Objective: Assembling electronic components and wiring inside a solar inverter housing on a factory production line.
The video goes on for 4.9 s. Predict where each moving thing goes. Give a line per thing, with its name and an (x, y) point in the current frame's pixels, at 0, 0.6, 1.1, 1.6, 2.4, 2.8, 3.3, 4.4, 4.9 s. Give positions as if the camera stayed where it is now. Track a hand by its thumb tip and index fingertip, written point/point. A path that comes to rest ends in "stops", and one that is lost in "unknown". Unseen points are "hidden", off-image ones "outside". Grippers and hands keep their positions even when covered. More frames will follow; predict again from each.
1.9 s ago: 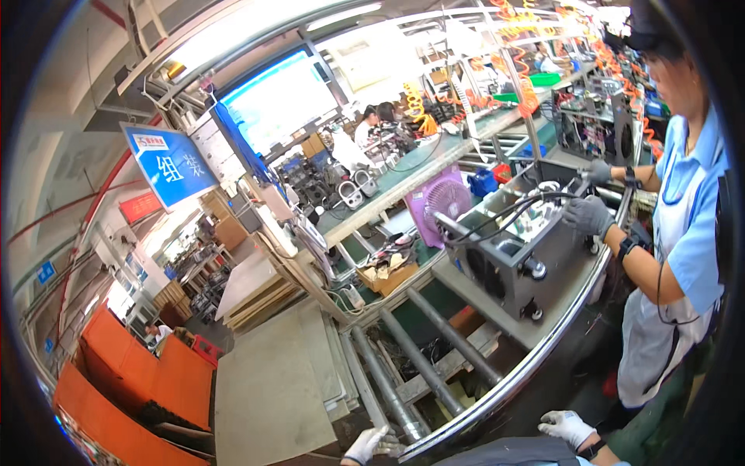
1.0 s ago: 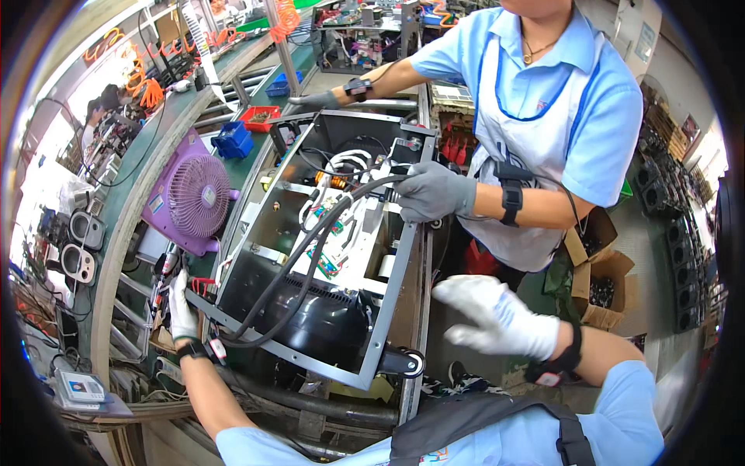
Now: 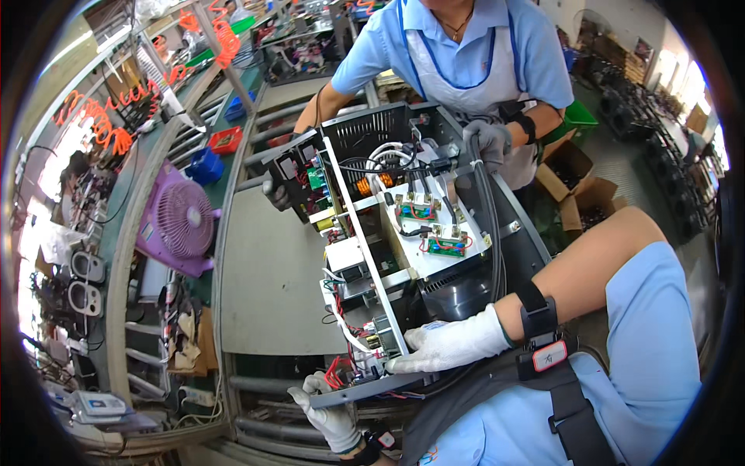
open grey inverter chassis with casters and black cables: (402, 239) (484, 240) (496, 273) (478, 270) hidden hidden hidden hidden hidden
left hand: (293, 389)/(323, 391) (440, 364)/(436, 342) (480, 349)/(470, 334) (468, 337)/(461, 322) (617, 343)/(612, 337) (607, 304)/(600, 301) (641, 275)/(631, 270) (627, 155)/(622, 160) (593, 101)/(590, 105)
right hand: (386, 370)/(402, 359) (500, 314)/(501, 319) (536, 315)/(535, 315) outside (565, 450)/(558, 452) (603, 426)/(603, 422) (665, 350)/(662, 353) (654, 149)/(653, 150) (644, 135)/(643, 136)

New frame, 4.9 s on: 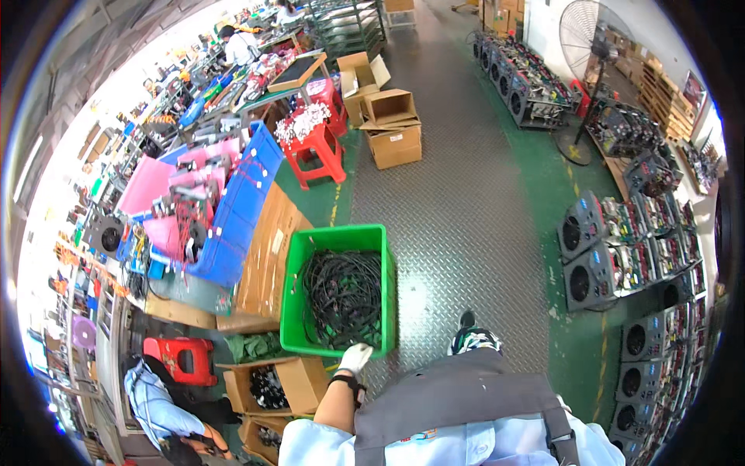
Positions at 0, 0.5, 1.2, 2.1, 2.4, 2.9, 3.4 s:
left hand: (370, 352)/(367, 352) (364, 258)/(364, 268) (321, 202)/(323, 210) (362, 242)/(366, 246) (313, 236)/(316, 240) (248, 209)/(250, 212) (213, 213)/(216, 216)
right hand: (537, 404)/(538, 400) (482, 164)/(483, 167) (337, 139)/(337, 143) (292, 144)/(291, 147) (250, 175)/(251, 175) (204, 170)/(207, 172) (165, 146)/(166, 150)

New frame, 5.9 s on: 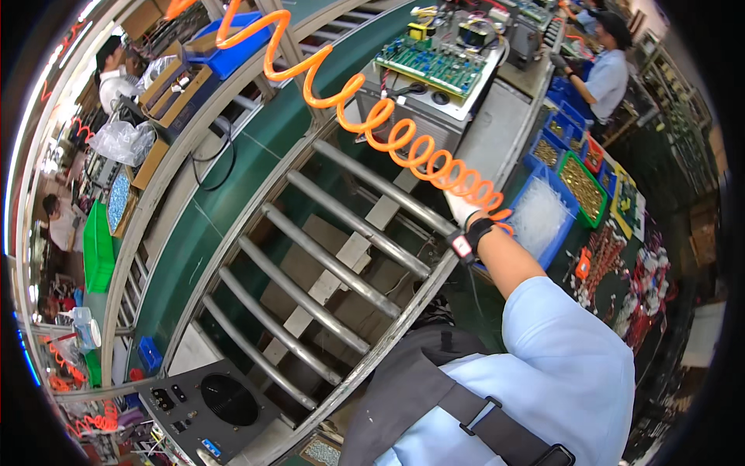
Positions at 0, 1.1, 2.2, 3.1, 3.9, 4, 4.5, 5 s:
open inverter chassis with green circuit board and transformer: (436, 87) (387, 126) (310, 249) (265, 282) (258, 292) (259, 292) (267, 285) (278, 269)
flat light grey pallet board: (489, 140) (442, 203) (374, 298) (379, 291) stops
left hand: (198, 451)/(172, 456) (199, 444)/(172, 453) (306, 378)/(309, 381) (312, 341)/(311, 344) (303, 347)/(301, 353) (304, 347)/(302, 353) (308, 345)/(302, 349) (377, 281)/(367, 280)
right hand: (460, 184)/(448, 173) (382, 228)/(405, 212) (432, 203)/(429, 203) (396, 287)/(396, 262) (398, 289)/(398, 263) (399, 288)/(398, 263) (400, 286)/(400, 261) (404, 273)/(401, 264)

